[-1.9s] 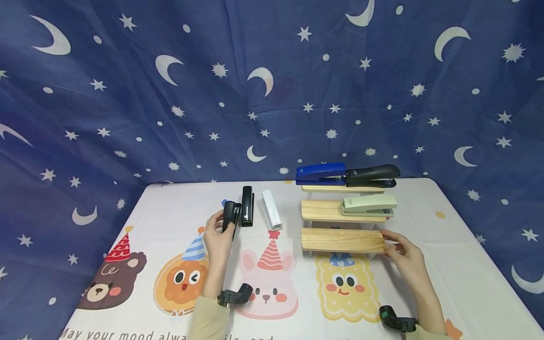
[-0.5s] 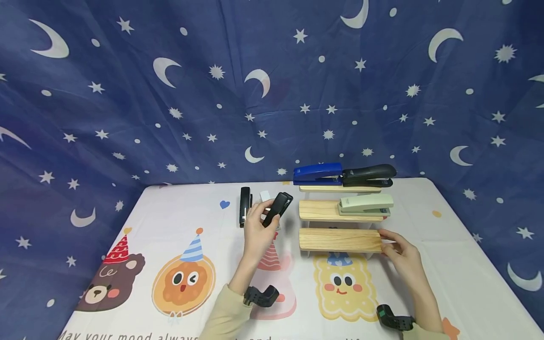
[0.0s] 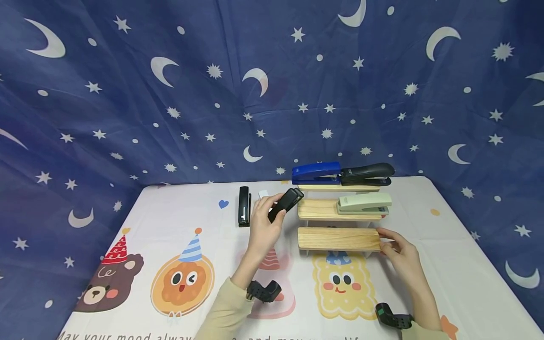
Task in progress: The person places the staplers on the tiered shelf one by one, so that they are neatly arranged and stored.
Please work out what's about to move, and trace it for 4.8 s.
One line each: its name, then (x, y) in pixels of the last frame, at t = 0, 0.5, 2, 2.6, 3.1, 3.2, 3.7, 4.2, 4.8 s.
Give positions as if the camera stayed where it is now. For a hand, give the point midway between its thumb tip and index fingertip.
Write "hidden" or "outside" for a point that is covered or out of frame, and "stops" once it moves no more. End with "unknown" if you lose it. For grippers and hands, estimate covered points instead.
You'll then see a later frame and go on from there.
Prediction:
small black stapler: (286, 203) (295, 203) (318, 203) stops
left hand: (285, 203) (291, 201) (316, 197) (308, 196) (286, 193) (280, 193) (257, 192) (246, 194) (245, 198)

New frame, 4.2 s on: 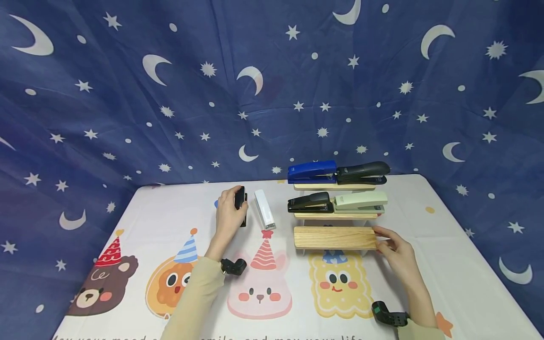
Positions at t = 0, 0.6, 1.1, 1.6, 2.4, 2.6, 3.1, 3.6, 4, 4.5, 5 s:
glossy black stapler: (241, 204) (240, 203) (240, 204) (240, 209) (246, 219) (248, 221) (263, 227) (289, 230) (315, 227) (346, 228) (360, 229)
left hand: (242, 194) (241, 198) (239, 198) (238, 203) (243, 216) (247, 218) (261, 226) (288, 230) (314, 228) (345, 228) (359, 228)

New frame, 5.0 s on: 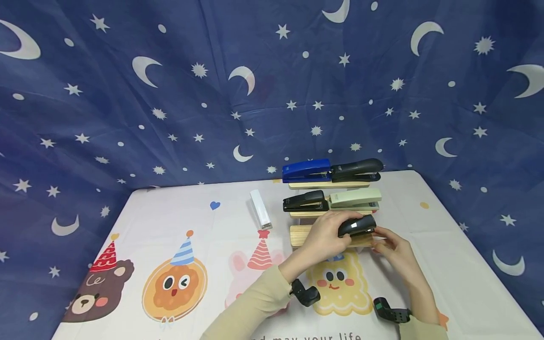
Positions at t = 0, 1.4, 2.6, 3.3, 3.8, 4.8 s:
left hand: (354, 225) (358, 226) (322, 225) (279, 217) (260, 207) (261, 203)

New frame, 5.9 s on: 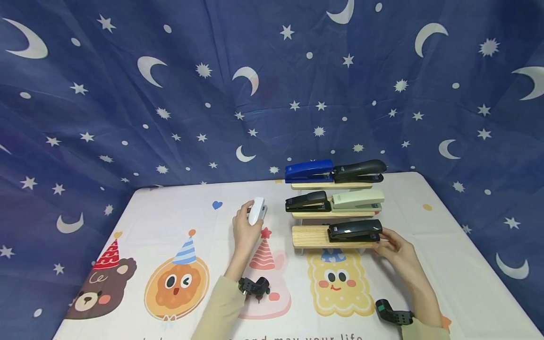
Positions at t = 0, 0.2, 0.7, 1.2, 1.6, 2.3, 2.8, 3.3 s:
white stapler: (257, 212) (257, 213) (263, 217) (276, 229) (283, 232) (304, 231) (310, 230) (311, 229)
left hand: (256, 211) (257, 213) (261, 218) (273, 229) (282, 232) (303, 230) (308, 230) (308, 227)

